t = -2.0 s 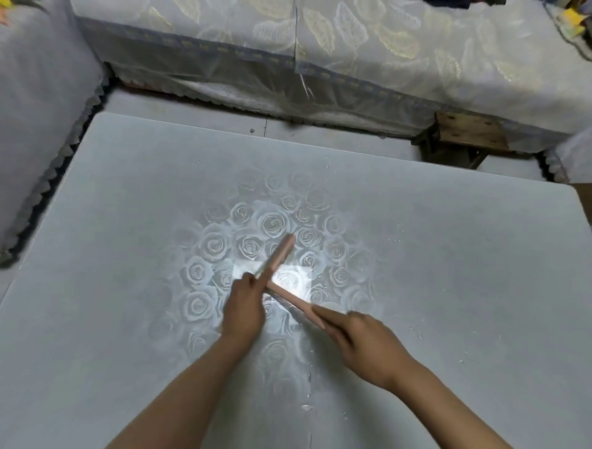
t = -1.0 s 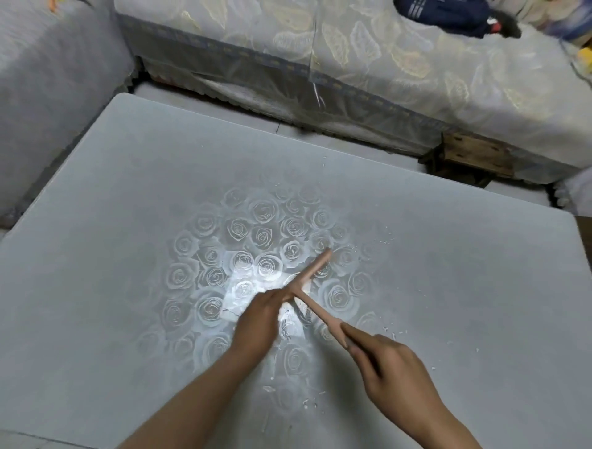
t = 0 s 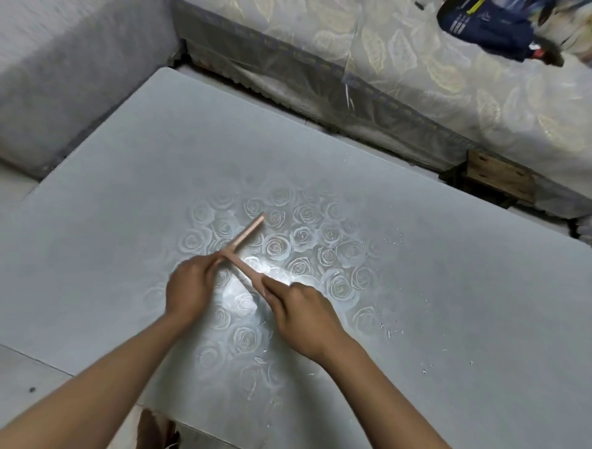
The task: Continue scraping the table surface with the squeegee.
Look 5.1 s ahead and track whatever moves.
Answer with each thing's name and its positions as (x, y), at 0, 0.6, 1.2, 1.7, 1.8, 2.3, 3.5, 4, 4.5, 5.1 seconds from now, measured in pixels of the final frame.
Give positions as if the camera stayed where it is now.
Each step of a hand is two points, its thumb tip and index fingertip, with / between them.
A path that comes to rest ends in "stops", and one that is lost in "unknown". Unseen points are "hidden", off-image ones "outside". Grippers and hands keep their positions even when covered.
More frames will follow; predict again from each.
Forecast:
pink squeegee: (237, 261) (309, 295) (248, 329) (109, 298) (144, 311) (108, 311) (233, 364) (265, 373) outside (429, 410)
left hand: (219, 261)/(225, 257) (285, 296)/(291, 292) (230, 337)/(234, 325) (103, 311)/(107, 308) (136, 321)/(137, 321) (102, 324)/(107, 319) (214, 351)/(213, 355) (246, 366)/(241, 365) (324, 370)/(324, 340) (317, 373)/(321, 338)
right hand: (270, 288)/(260, 275) (354, 341)/(335, 312) (285, 364)/(263, 334) (119, 332)/(117, 319) (150, 343)/(153, 329) (108, 337)/(116, 337) (241, 410)/(223, 367) outside/(289, 395) outside outside

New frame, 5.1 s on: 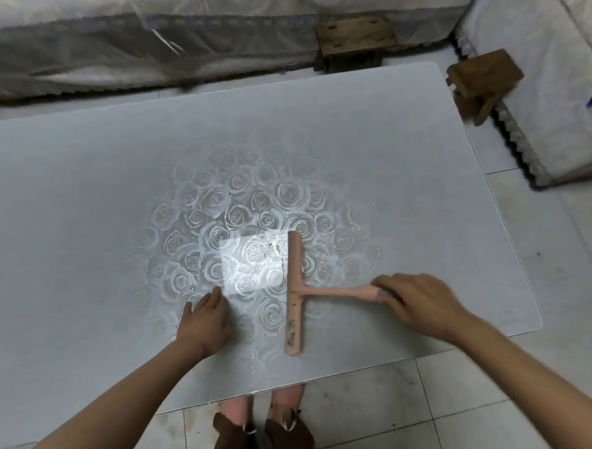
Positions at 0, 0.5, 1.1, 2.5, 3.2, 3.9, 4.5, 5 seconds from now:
pink squeegee: (312, 292) (286, 300) (377, 286) (316, 243) (270, 257) (398, 144) (359, 119) (281, 191)
left hand: (223, 318)/(222, 289) (213, 319)/(222, 293) (273, 303)/(280, 268) (238, 365)/(208, 345) (205, 381)/(175, 364) (279, 286)/(252, 269) (288, 285)/(263, 268) (267, 327)/(234, 312)
right hand: (392, 291)/(384, 285) (350, 304)/(350, 301) (443, 314)/(441, 312) (369, 215)/(373, 208) (307, 238)/(306, 229) (457, 115)/(457, 116) (399, 75)/(392, 80) (308, 152)/(311, 140)

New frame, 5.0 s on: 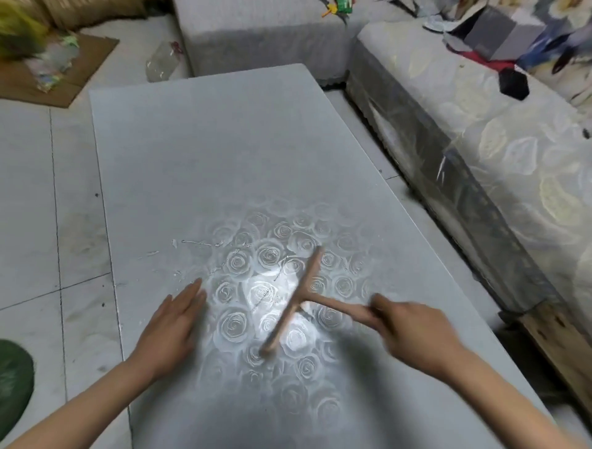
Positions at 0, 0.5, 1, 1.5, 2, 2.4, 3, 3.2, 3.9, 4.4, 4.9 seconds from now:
pink squeegee: (316, 298) (270, 278) (208, 266) (212, 270) (414, 294) (428, 264) (383, 229) (290, 228) (248, 239) (413, 200) (372, 158)
left hand: (178, 324)/(192, 286) (153, 337)/(109, 306) (151, 345)/(110, 327) (147, 327)/(110, 287) (268, 308)/(248, 264) (287, 301)/(257, 246) (293, 297)/(258, 244) (284, 292)/(247, 239) (210, 286)/(174, 239) (299, 253)/(265, 205) (293, 247)/(267, 215)
right hand: (368, 317)/(385, 318) (323, 285)/(333, 282) (266, 263)/(275, 262) (260, 275)/(271, 277) (490, 324)/(496, 325) (479, 270)/(475, 268) (421, 223)/(418, 224) (341, 222)/(336, 221) (303, 227)/(300, 226) (464, 202)/(454, 197) (418, 150)/(411, 148)

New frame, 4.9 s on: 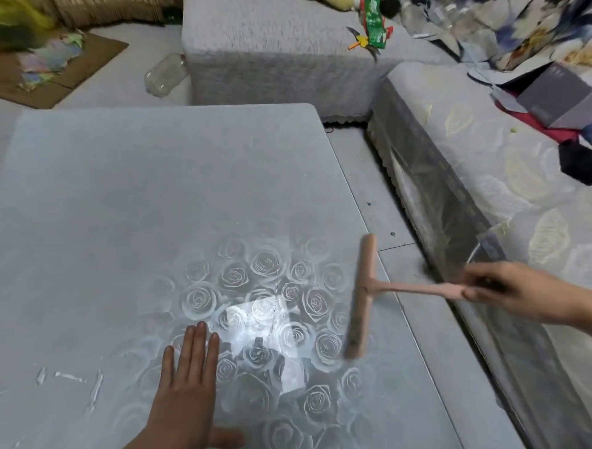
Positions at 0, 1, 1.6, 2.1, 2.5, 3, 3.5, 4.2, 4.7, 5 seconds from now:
pink squeegee: (383, 286) (298, 283) (233, 286) (166, 242) (123, 263) outside outside outside outside outside
left hand: (237, 400)/(212, 335) (230, 425)/(191, 320) outside outside outside outside outside outside outside outside
right hand: (459, 298)/(449, 293) (356, 302)/(350, 291) (291, 279)/(281, 278) (204, 197)/(187, 205) (154, 206)/(142, 211) outside outside outside unknown

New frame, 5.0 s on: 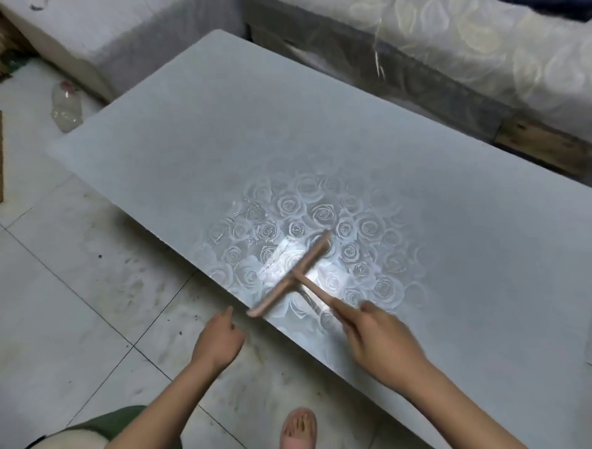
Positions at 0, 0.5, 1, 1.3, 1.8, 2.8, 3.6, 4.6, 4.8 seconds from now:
pink squeegee: (306, 282) (317, 278) (542, 444) (506, 406) (534, 411) (545, 432) (321, 273) (455, 325) (443, 296)
left hand: (231, 326)/(228, 302) (261, 319)/(262, 294) (343, 373)/(339, 348) (355, 396)/(349, 361) (369, 413)/(363, 379) (338, 380)/(345, 356) (263, 341)/(265, 328) (291, 309)/(292, 295) (310, 308)/(300, 286)
right hand: (344, 318)/(326, 293) (359, 327)/(346, 296) outside outside/(569, 446) outside/(571, 437) outside/(591, 447) (354, 300)/(333, 278) (524, 392)/(501, 359) (499, 346)/(474, 316)

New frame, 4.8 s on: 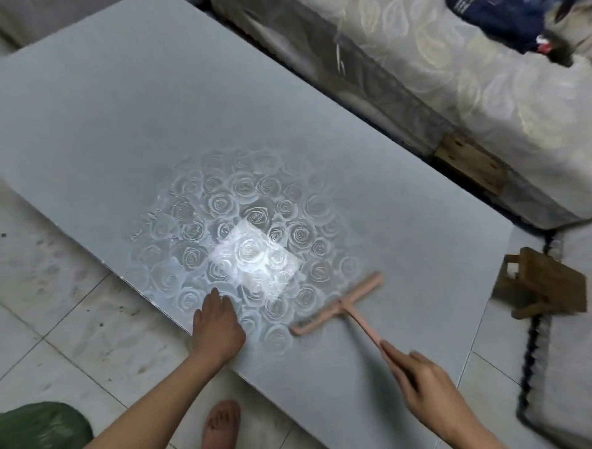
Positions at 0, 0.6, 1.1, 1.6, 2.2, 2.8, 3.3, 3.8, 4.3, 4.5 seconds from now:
pink squeegee: (352, 312) (356, 248) (371, 247) (341, 221) (294, 195) (469, 260) (431, 208) (457, 223) (489, 264) (512, 326)
left hand: (230, 317)/(223, 293) (247, 309)/(225, 288) (254, 298)/(232, 278) (281, 294)/(268, 274) (273, 294)/(266, 273) (333, 293)/(317, 268) (350, 287)/(328, 271) (353, 287)/(327, 272) (352, 289)/(328, 271) (350, 290)/(329, 271)
right hand: (390, 362)/(375, 332) (387, 267)/(365, 245) (425, 278)/(404, 263) (367, 235)/(350, 221) (324, 206)/(306, 199) (524, 289)/(504, 274) (473, 228)/(454, 218) (493, 240)/(473, 228) (546, 297)/(524, 286) (574, 322)/(548, 330)

